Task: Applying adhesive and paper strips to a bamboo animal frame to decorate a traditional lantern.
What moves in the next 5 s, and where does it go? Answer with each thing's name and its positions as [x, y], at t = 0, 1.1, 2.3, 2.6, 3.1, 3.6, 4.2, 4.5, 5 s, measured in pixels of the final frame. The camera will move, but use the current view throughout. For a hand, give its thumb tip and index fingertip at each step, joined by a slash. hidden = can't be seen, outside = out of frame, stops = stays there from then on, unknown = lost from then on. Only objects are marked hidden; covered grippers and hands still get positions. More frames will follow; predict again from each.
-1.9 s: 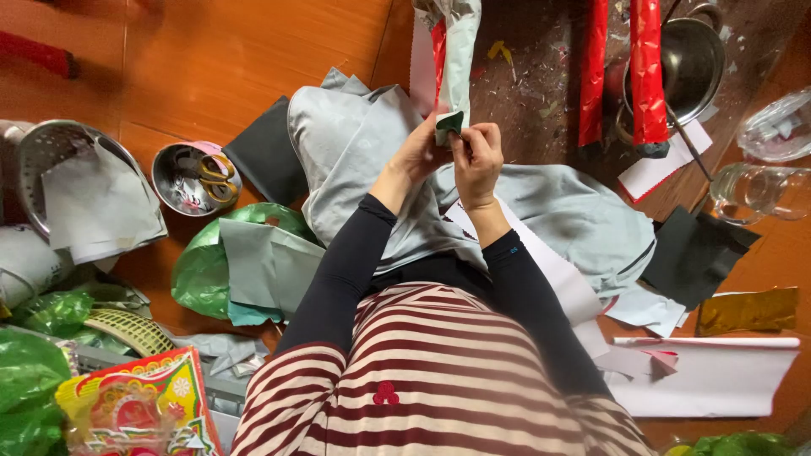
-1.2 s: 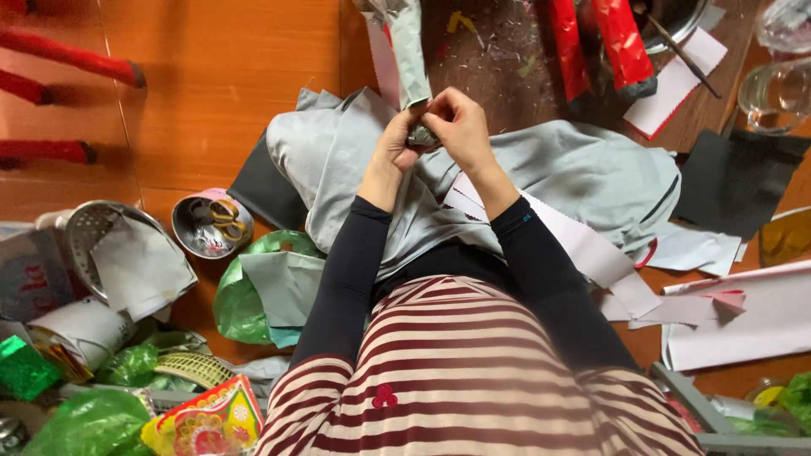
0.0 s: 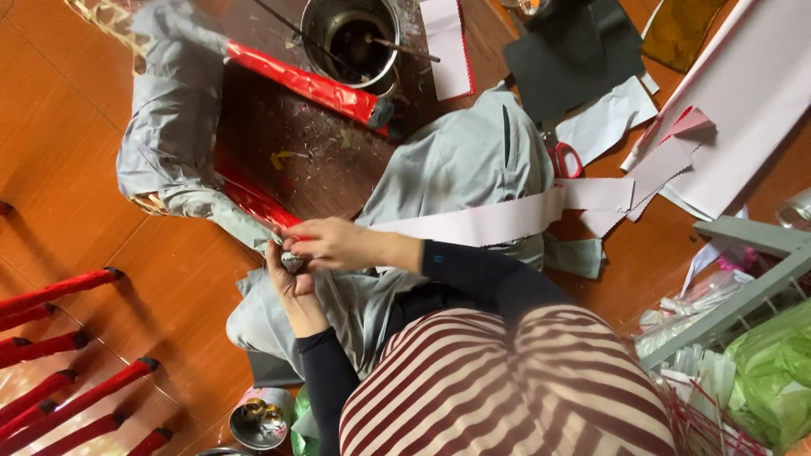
bamboo horse frame with grey paper and red legs: [184, 108] outside [18, 344] outside outside outside outside [67, 344] [127, 296]
black paper square: [564, 61] [545, 61] [531, 30] [379, 193] [362, 214] [350, 247] [305, 257] [305, 261] [310, 252]
left hand: [269, 242]/[277, 230] [248, 259]/[273, 243] [252, 237]/[273, 231] [258, 252]/[233, 261] [353, 256]/[371, 232] [329, 267]/[340, 247] [298, 283]/[321, 245] [336, 273]/[326, 244] [322, 248]/[318, 241]
right hand: [312, 268]/[289, 250] [500, 89]/[521, 79] [525, 64]/[532, 52] [384, 193]/[379, 172] [376, 215]/[361, 221] [371, 210]/[357, 196] [321, 248]/[315, 247] [312, 237]/[309, 232] [302, 229]/[300, 216]

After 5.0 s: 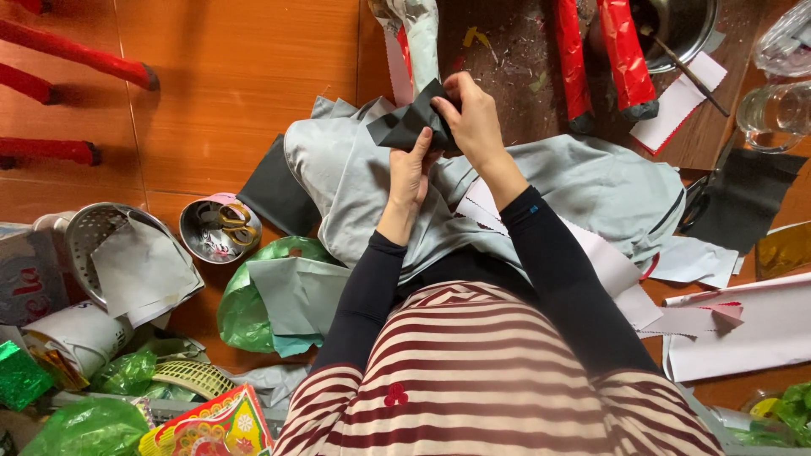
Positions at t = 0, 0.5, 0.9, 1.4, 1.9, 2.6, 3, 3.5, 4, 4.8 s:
bamboo horse frame with grey paper and red legs: [418, 23] [416, 23] [419, 22] [415, 21] [409, 21] [409, 21] [405, 18] outside outside outside
black paper square: [416, 123] [433, 123] [447, 128] [451, 130] [443, 129] [433, 128] [428, 130] [422, 137] [415, 144] [409, 145]
long red paper strip with white back: [596, 253] [596, 253] [596, 253] [596, 253] [596, 253] [596, 253] [596, 253] [596, 253] [608, 285] [755, 172]
left hand: [426, 131]/[422, 119] [434, 109]/[413, 85] [445, 104]/[426, 74] [439, 101]/[439, 95] [442, 107]/[450, 106] [432, 100]/[444, 95] [438, 99]/[441, 88] [428, 101]/[433, 99] [420, 110]/[424, 100] [416, 110]/[425, 105]
right hand: [435, 99]/[447, 86] [433, 96]/[445, 61] [440, 93]/[443, 67] [448, 165]/[451, 154] [449, 119]/[453, 110] [436, 110]/[438, 103] [438, 120]/[447, 75] [465, 161]/[470, 141] [518, 219]/[521, 208] [645, 27]/[647, 21]

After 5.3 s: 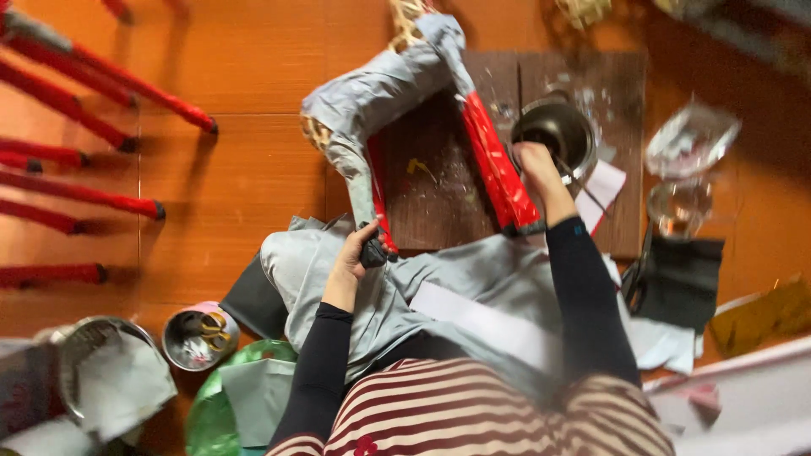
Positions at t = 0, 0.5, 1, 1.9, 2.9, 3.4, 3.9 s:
bamboo horse frame with grey paper and red legs: [387, 91] [378, 88] [381, 88] [397, 87] [390, 177] stops
black paper square: [373, 248] [359, 248] [364, 247] hidden [401, 262] stops
long red paper strip with white back: [583, 209] [540, 215] [500, 249] [429, 266] [422, 225] [413, 222] [416, 225]
left hand: [374, 220]/[382, 216] [376, 210]/[380, 220] [362, 202]/[388, 216] [374, 223]/[380, 220] [385, 235]/[397, 232] [418, 254]/[389, 227] [418, 250]/[407, 227]
right hand: [518, 150]/[507, 152] [541, 138]/[532, 123] [431, 224]/[427, 210] [393, 251]/[374, 230] [443, 224]/[440, 228] stops

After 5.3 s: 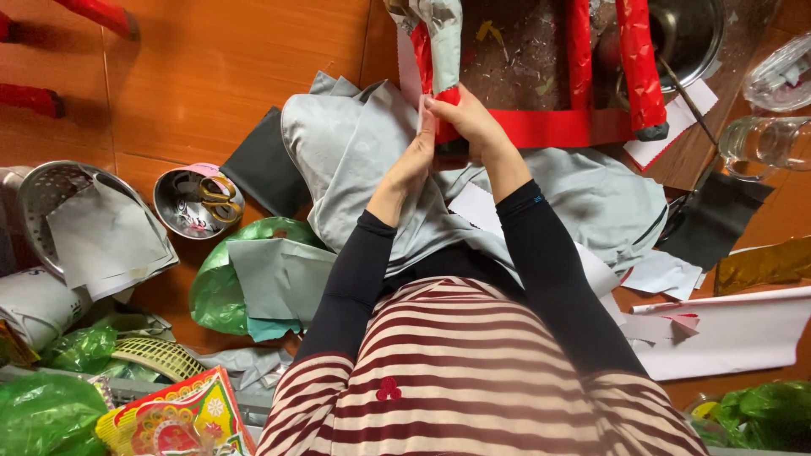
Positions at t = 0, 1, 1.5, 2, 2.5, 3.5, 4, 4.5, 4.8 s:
bamboo horse frame with grey paper and red legs: [441, 19] [428, 9] outside outside outside outside outside outside outside
long red paper strip with white back: [532, 128] [502, 76] [508, 92] [501, 22] [373, 65] [480, 65] [442, 94] [372, 0] [495, 23]
left hand: [424, 112]/[455, 113] [525, 93]/[550, 34] [459, 120]/[447, 97] [455, 114]/[450, 79] [382, 49]/[301, 16] [456, 94]/[446, 69] [459, 106]/[427, 60] outside [464, 58]/outside
right hand: [428, 97]/[447, 77] [453, 107]/[464, 93] [472, 110]/[466, 134] [427, 58]/[420, 80] [429, 42]/[416, 56] [480, 82]/[473, 98] [423, 62]/[421, 66] [419, 65]/[459, 12] [474, 40]/[460, 46]

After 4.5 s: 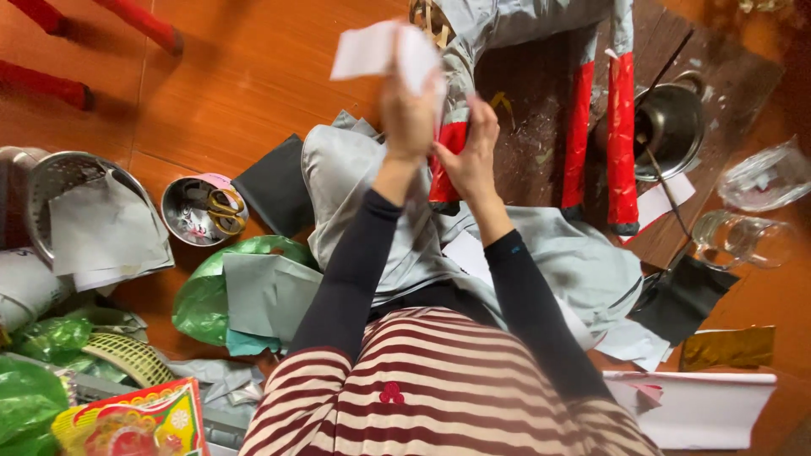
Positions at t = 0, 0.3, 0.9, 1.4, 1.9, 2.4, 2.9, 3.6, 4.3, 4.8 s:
bamboo horse frame with grey paper and red legs: [526, 18] [518, 3] [517, 4] [510, 10] [514, 5] [521, 10] [523, 1] outside outside outside
black paper square: [445, 206] [445, 206] [445, 206] [445, 206] [445, 206] [445, 206] [444, 201] [443, 187] [415, 166] [419, 169]
long red paper strip with white back: [412, 70] [506, 104] [475, 116] [419, 135] [425, 137] [433, 133] [431, 141] [431, 70] [387, 46] [396, 59]
left hand: [433, 72]/[404, 32] [481, 127]/[461, 74] [456, 128]/[457, 127] [404, 89]/[414, 86] [454, 49]/[423, 6] [431, 52]/[419, 3] [434, 23]/outside [361, 108]/[307, 45] [335, 127]/[279, 78] [340, 134]/[288, 84]
right hand: [440, 126]/[480, 89] [489, 113]/[475, 115] [460, 108]/[469, 99] [454, 87]/[433, 98] [456, 109]/[422, 128] [459, 104]/[429, 129] [439, 161]/[438, 143] [475, 125]/[442, 89] [403, 122]/[409, 64] [408, 125]/[418, 70]

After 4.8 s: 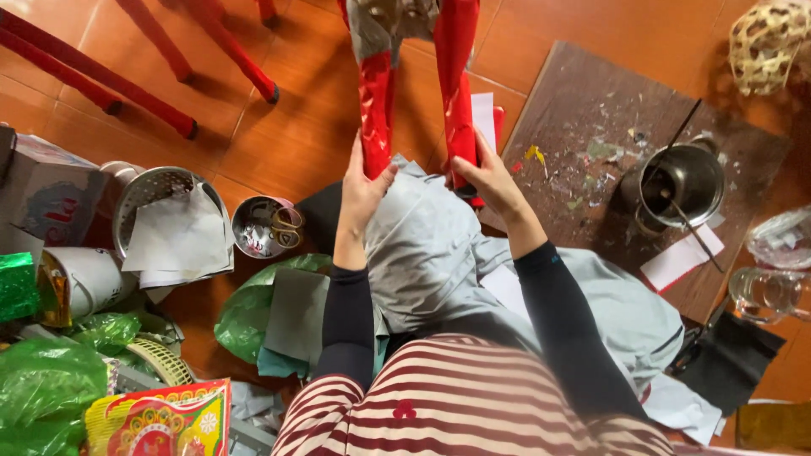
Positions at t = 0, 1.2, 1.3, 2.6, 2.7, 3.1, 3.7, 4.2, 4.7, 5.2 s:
bamboo horse frame with grey paper and red legs: [412, 23] [401, 56] stops
black paper square: [465, 190] [483, 183] stops
long red paper strip with white back: [456, 95] [486, 116] stops
second red paper strip with white back: [507, 291] [572, 357] [577, 354] [534, 285] [534, 281] [565, 319] [547, 281] [546, 233] [565, 180] [507, 188]
left hand: [398, 165]/[362, 126] [472, 283]/[482, 255] [474, 279]/[487, 246] [491, 259]/[504, 219] [495, 298]/[517, 277] [506, 289]/[501, 282] [509, 268]/[493, 258] [521, 228]/[524, 230] [510, 229]/[515, 206] [465, 229]/[467, 218]
right hand: [455, 160]/[464, 121] [505, 306]/[507, 291] [498, 282]/[498, 264] [519, 300]/[518, 297] [510, 292]/[507, 286] [514, 282]/[512, 285] [533, 258]/[530, 260] [566, 230]/[558, 225] [563, 175]/[588, 150] [658, 123]/[666, 130]

